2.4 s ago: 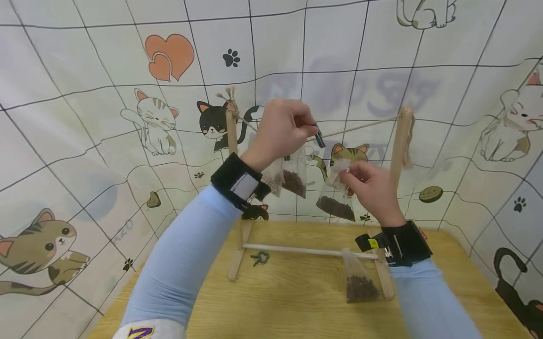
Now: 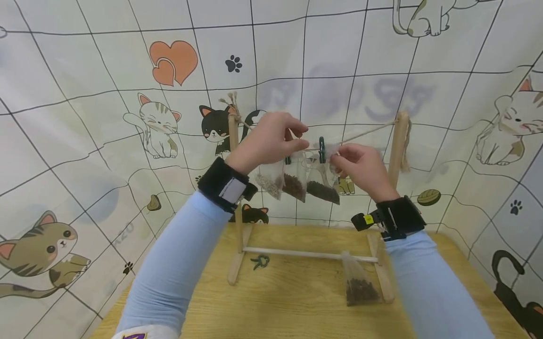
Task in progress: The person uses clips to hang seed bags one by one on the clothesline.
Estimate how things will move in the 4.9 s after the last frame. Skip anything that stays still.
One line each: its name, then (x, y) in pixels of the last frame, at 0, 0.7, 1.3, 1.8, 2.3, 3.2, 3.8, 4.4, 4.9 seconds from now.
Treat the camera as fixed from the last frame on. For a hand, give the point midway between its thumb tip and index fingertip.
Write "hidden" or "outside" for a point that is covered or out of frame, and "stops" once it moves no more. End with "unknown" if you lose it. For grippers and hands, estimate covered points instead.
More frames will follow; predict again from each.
dark green clip: (260, 261) (260, 261) (260, 261) hidden hidden (260, 259) (261, 261) (262, 265) (281, 258)
left hand: (312, 140) (285, 175) (277, 210) (277, 237) (277, 248) (259, 261) (256, 269) (260, 275) (277, 268)
right hand: (335, 157) (360, 178) (356, 213) (338, 239) (325, 252) (297, 263) (290, 267) (294, 265) (302, 260)

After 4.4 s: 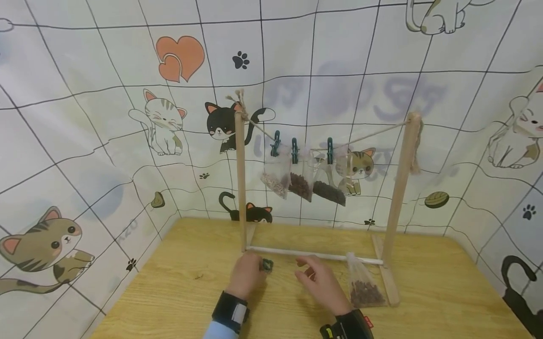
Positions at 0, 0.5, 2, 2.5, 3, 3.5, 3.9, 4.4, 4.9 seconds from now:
dark green clip: (266, 265) (286, 259) (296, 264) (295, 269) stops
bag of reddish-brown seeds: (365, 285) (365, 285) (365, 285) (359, 284) (360, 284) (361, 285) (362, 287) (365, 284) (364, 274)
left hand: (264, 274) (281, 268) (298, 266) stops
right hand: (298, 266) (307, 261) (306, 261) (361, 255) (367, 262) (367, 266) (370, 270) (375, 265) (378, 257)

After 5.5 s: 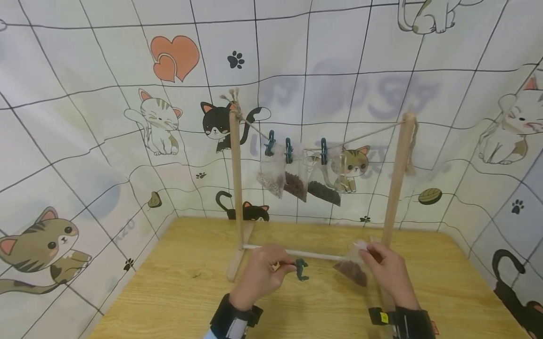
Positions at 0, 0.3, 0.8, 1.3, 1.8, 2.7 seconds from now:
dark green clip: (300, 269) (316, 258) (338, 196) (355, 143) (357, 134) (361, 147)
bag of reddish-brown seeds: (352, 265) (352, 258) (358, 232) (370, 202) (372, 185) (361, 172)
left hand: (300, 267) (315, 258) (336, 195) (352, 137) (356, 125) (362, 136)
right hand: (365, 254) (365, 244) (373, 216) (383, 181) (383, 161) (373, 148)

